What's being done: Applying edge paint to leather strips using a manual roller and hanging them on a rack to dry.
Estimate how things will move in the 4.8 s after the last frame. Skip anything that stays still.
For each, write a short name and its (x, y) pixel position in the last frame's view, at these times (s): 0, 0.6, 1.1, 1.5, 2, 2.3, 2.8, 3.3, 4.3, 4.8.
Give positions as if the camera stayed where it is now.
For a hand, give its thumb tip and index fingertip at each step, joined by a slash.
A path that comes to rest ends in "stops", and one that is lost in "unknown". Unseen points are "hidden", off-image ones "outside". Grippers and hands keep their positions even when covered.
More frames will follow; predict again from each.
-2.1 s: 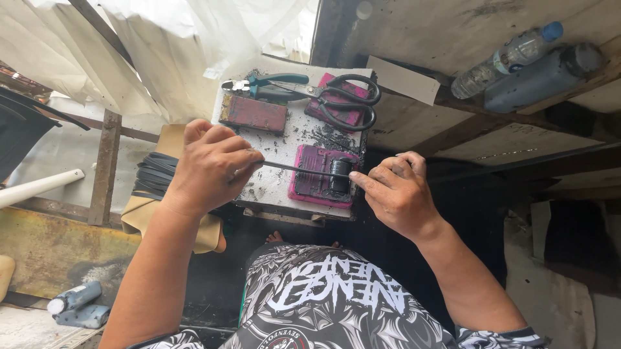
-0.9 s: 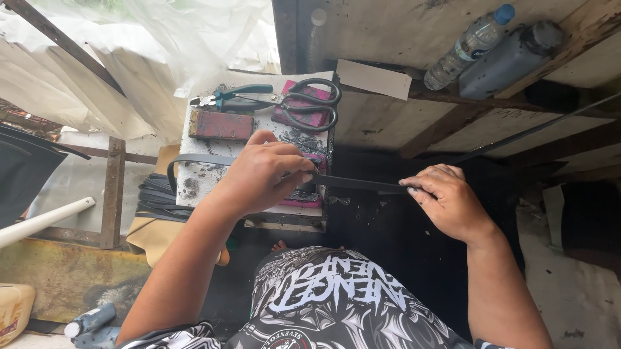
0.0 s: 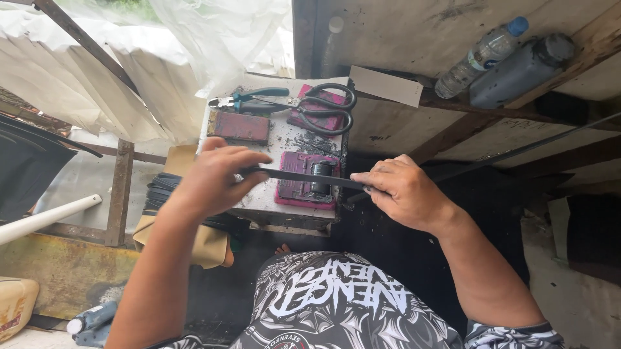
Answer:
black leather strip: (310, 178) (283, 177) (334, 185) (365, 187) (374, 194) (368, 191) (303, 173) (295, 175) (370, 188) (364, 183)
left hand: (265, 176)/(272, 163) (227, 169)/(230, 167) (272, 175)/(274, 176) (305, 182)/(305, 181) (321, 179)/(323, 178) (335, 181)/(337, 177) (257, 170)/(259, 161) (249, 166)/(249, 168) (316, 173)/(318, 172) (331, 173)/(334, 170)
right hand: (369, 186)/(356, 181) (351, 186)/(334, 183) (398, 193)/(382, 191) (432, 195)/(418, 194) (431, 198)/(419, 195) (407, 192)/(390, 187) (363, 180)/(351, 177) (351, 181)/(336, 179) (424, 195)/(412, 190) (396, 178)/(378, 175)

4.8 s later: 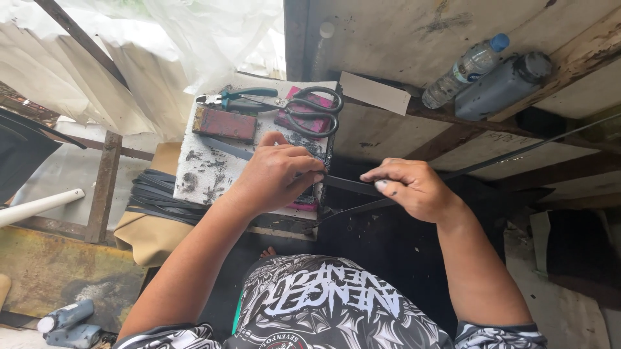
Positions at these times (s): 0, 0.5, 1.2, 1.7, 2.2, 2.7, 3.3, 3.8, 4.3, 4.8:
black leather strip: (349, 185) (280, 172) (272, 175) (326, 184) (344, 187) (348, 189) (369, 195) (391, 199) (407, 202) (424, 179)
left hand: (318, 173)/(320, 171) (219, 166)/(222, 154) (207, 164)/(209, 162) (257, 172)/(259, 173) (271, 174)/(273, 176) (270, 173)/(272, 174) (288, 178)/(285, 181) (313, 182)/(310, 184) (328, 187)/(329, 186) (343, 183)/(345, 180)
right hand: (381, 182)/(364, 178) (349, 182)/(338, 178) (346, 184)/(332, 183) (397, 200)/(383, 197) (416, 201)/(403, 199) (429, 204)/(418, 202) (448, 216)/(437, 208) (471, 219)/(463, 211) (488, 223)/(482, 214) (491, 230)/(487, 218)

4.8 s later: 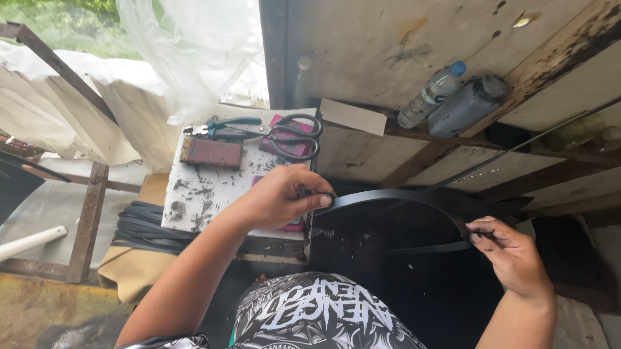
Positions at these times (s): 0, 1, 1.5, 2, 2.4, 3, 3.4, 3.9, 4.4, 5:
black leather strip: (408, 195) (410, 155) (396, 155) (347, 166) (273, 194) (241, 191) (267, 196) (325, 209) (375, 217) (432, 233)
left hand: (331, 202)/(333, 199) (353, 217)/(357, 223) (334, 220)/(339, 225) (266, 210)/(271, 207) (181, 183)/(183, 180) (144, 176)/(153, 187) (177, 180)/(185, 191) (240, 193)/(239, 201) (292, 200)/(295, 203) (359, 233)/(360, 231)
right hand: (475, 240)/(470, 228) (434, 215)/(433, 202) (430, 212)/(427, 199) (404, 206)/(400, 200) (358, 201)/(349, 197) (329, 199)/(311, 196) (351, 203)/(334, 201) (402, 221)/(388, 219) (452, 234)/(441, 230) (503, 255)/(495, 246)

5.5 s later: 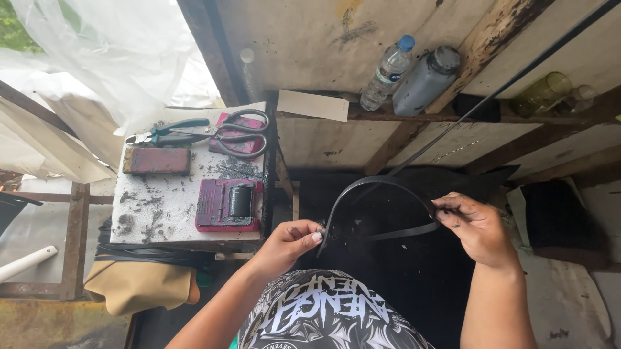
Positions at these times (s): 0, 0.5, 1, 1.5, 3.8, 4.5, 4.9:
black leather strip: (393, 181) (382, 178) (376, 176) (376, 171) (616, 340) outside outside
left hand: (321, 235)/(323, 242) (318, 239)/(319, 244) (320, 242)/(323, 247) (323, 245)/(328, 249) outside outside outside
right hand: (442, 215)/(433, 205) (426, 209)/(419, 200) (419, 208)/(413, 197) (414, 200)/(407, 191) outside outside outside

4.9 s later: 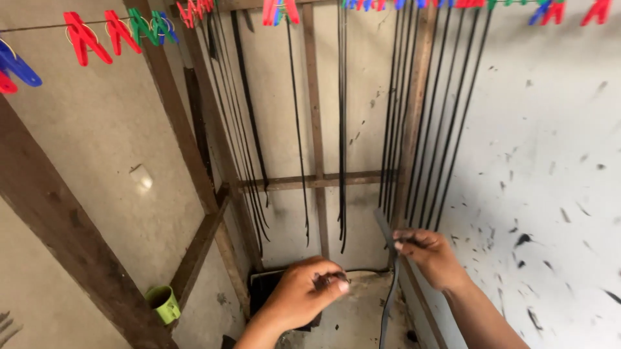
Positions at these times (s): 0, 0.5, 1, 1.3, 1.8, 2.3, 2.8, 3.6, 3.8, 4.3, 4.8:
black leather strip: (393, 283) (348, 201) (332, 147) (325, 130) (318, 110) (321, 103) (323, 96) (313, 96) (311, 97) (307, 99) (302, 102)
left hand: (347, 284)/(345, 282) (321, 216)/(317, 207) (294, 85)/(290, 69) (288, 39)/(282, 24) (301, 12)/(295, 8) (269, 14)/(274, 16) outside (292, 4)/outside outside outside/(288, 1) outside
right hand: (400, 245)/(396, 242) (351, 155)/(349, 147) (329, 106)/(326, 95) (324, 88)/(322, 80) (320, 71)/(319, 59) (318, 54)/(316, 42) (314, 45)/(311, 34) (308, 40)/(303, 30) (308, 41)/(303, 32) (321, 66)/(302, 72) (317, 109)/(300, 116)

